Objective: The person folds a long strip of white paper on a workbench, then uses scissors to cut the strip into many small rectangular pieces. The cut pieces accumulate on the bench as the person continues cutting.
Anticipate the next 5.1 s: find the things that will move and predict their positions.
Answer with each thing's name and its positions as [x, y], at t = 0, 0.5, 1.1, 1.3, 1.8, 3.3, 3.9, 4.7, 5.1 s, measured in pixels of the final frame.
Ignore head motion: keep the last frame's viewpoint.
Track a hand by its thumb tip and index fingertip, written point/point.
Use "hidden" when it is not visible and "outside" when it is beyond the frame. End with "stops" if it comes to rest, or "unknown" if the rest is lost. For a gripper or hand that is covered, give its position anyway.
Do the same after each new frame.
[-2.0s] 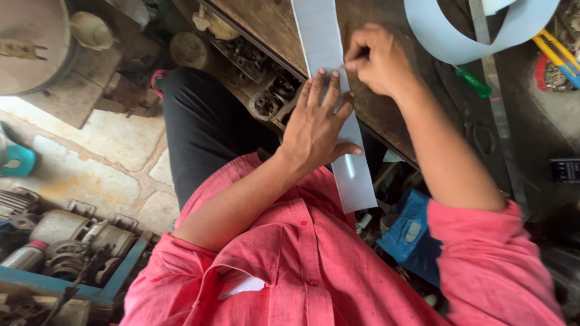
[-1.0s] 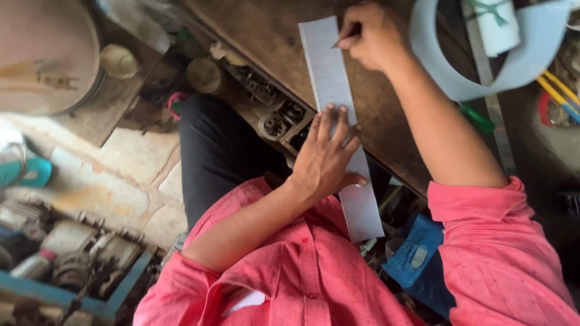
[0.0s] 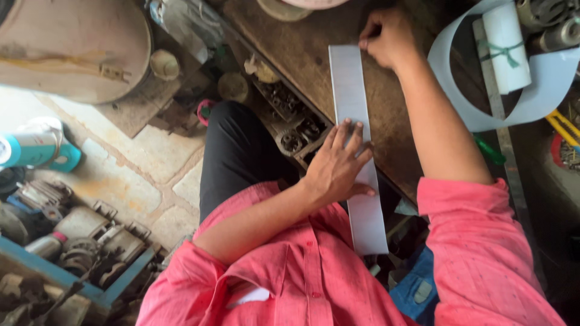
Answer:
long white paper strip: [357, 147] [355, 98] [354, 90] [358, 83] [360, 88] [364, 76] [365, 79] [362, 97] [364, 103]
small thin metal blade: [364, 43] [372, 48] [374, 100] [376, 86] [378, 94] [392, 127] [398, 149] [391, 162] [392, 165]
left hand: [373, 193]/[370, 144] [371, 136]/[358, 74] [370, 127]/[358, 64] [371, 123]/[359, 53] [375, 118]/[363, 40] [386, 152]/[374, 80] [386, 158]/[373, 78] [374, 167]/[368, 80] [374, 168]/[370, 84]
right hand: [344, 35]/[351, 26] [365, 18]/[374, 20] [370, 97]/[373, 90] [372, 84]/[378, 78] [377, 93]/[382, 89] [398, 132]/[402, 128] [404, 153]/[405, 148] [397, 164]/[400, 159] [402, 165]/[402, 161]

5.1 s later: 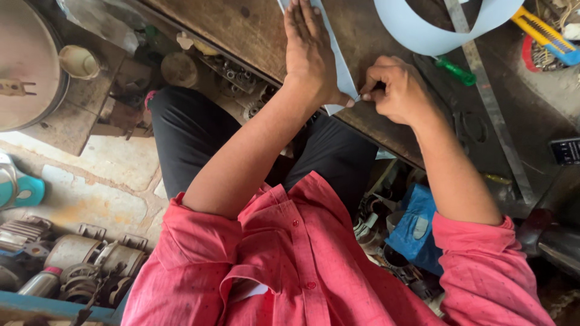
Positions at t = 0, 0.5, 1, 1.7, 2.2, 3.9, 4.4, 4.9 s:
long white paper strip: [314, 36] [314, 32] [313, 29] [306, 43] [309, 44] outside [357, 13] [351, 34]
small thin metal blade: [360, 98] [360, 97] [351, 71] [348, 71] [322, 18] hidden [401, 95] [423, 106]
left hand: [342, 106]/[315, 12] [344, 105]/[314, 10] [346, 104]/[314, 8] [351, 150]/[322, 62] [356, 133]/[327, 51] [385, 28]/outside [372, 68]/[371, 32] [352, 72]/[355, 51]
right hand: [369, 96]/[369, 90] [370, 95]/[371, 90] [353, 72]/[356, 66] [349, 73]/[349, 64] [324, 17]/[327, 9] unknown

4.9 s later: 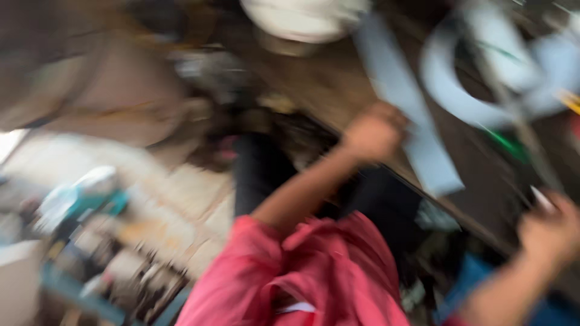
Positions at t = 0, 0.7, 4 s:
long white paper strip: [405, 107] [391, 89] [303, 133]
large metal scissors: [505, 176] [505, 176] [518, 197]
small thin metal blade: [477, 175] [544, 199] hidden
left hand: [404, 136]/[408, 120] [400, 144]/[399, 132] [365, 145]/[377, 128]

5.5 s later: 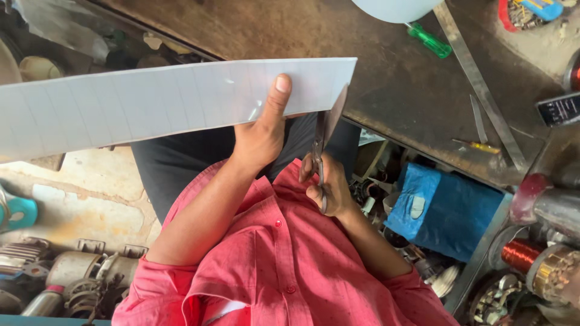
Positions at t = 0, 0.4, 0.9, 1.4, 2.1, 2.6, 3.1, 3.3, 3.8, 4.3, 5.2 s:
long white paper strip: [159, 101] [165, 104] [135, 104] [140, 103] [137, 103] [147, 115] [142, 114] [144, 112] [150, 68] [144, 66] [150, 74]
large metal scissors: [322, 140] [326, 144] [323, 148] [316, 146] [312, 144] [313, 141] [314, 139] [316, 138] [328, 119] [320, 130] [320, 130]
left hand: [282, 81]/[290, 81] [288, 85]/[296, 93] [283, 85]/[290, 94] [277, 85]/[286, 88] [277, 90]/[285, 96] [281, 98]/[288, 101] [283, 97]/[288, 97] [285, 96]/[287, 95] [300, 85]/[304, 87] [289, 59]/[291, 57] [301, 72]/[306, 69]
right hand: [312, 195]/[309, 170] [311, 199]/[314, 175] [300, 186]/[310, 174] [297, 188]/[307, 174] [294, 182]/[302, 172] [298, 182]/[301, 160] [294, 177]/[301, 164] [292, 173]/[302, 166] [312, 159]/[310, 144] [303, 178]/[301, 149] [296, 177]/[305, 158]

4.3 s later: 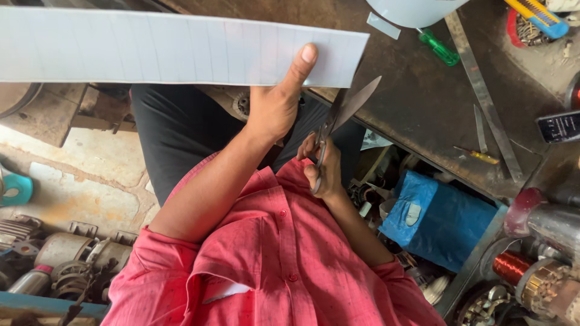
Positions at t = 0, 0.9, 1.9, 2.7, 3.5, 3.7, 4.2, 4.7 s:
long white paper strip: [172, 49] [179, 55] [182, 55] [167, 71] [161, 35] [186, 28] [155, 38] [136, 40]
large metal scissors: [330, 127] [330, 127] [333, 124] [327, 131] [330, 102] [327, 98] [311, 108] [309, 116]
left hand: [310, 55]/[310, 54] [323, 66]/[325, 65] [325, 64]/[326, 61] [321, 86]/[322, 91] [320, 66]/[317, 69] [311, 57]/[308, 59] [291, 40]/[290, 39] [298, 45]/[300, 47]
right hand: [311, 171]/[309, 145] [305, 170]/[312, 154] [305, 164]/[313, 153] [300, 164]/[307, 147] [311, 133]/[309, 127] [309, 129]/[308, 128] [294, 160]/[293, 141] [289, 162]/[295, 143]

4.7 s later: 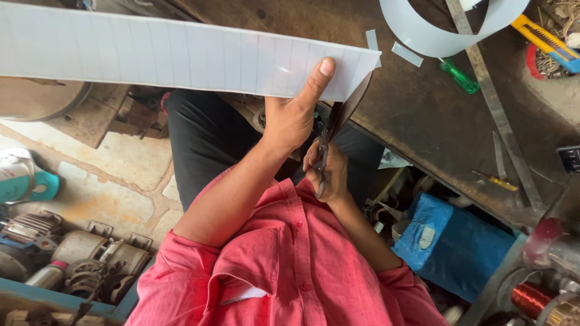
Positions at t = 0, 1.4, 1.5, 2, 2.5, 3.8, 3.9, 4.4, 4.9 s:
long white paper strip: [181, 54] [198, 63] [199, 64] [193, 52] [224, 62] [183, 64] [183, 63] [195, 82] [193, 82]
large metal scissors: [330, 131] [342, 129] [342, 130] [346, 126] [351, 126] [329, 133] [330, 133] [340, 138] [339, 135]
left hand: [327, 65]/[328, 67] [350, 86]/[346, 87] [350, 86]/[345, 87] [349, 86]/[345, 87] [338, 85]/[336, 86] [328, 72]/[328, 76] [327, 74]/[328, 77] [342, 98]/[341, 99] [342, 98]/[341, 101]
right hand: [308, 175]/[314, 157] [318, 168]/[320, 154] [318, 166]/[320, 155] [323, 157]/[323, 150] [332, 154]/[328, 149] [305, 172]/[313, 161] [305, 171]/[312, 161] [315, 174]/[318, 148] [313, 165]/[317, 157]

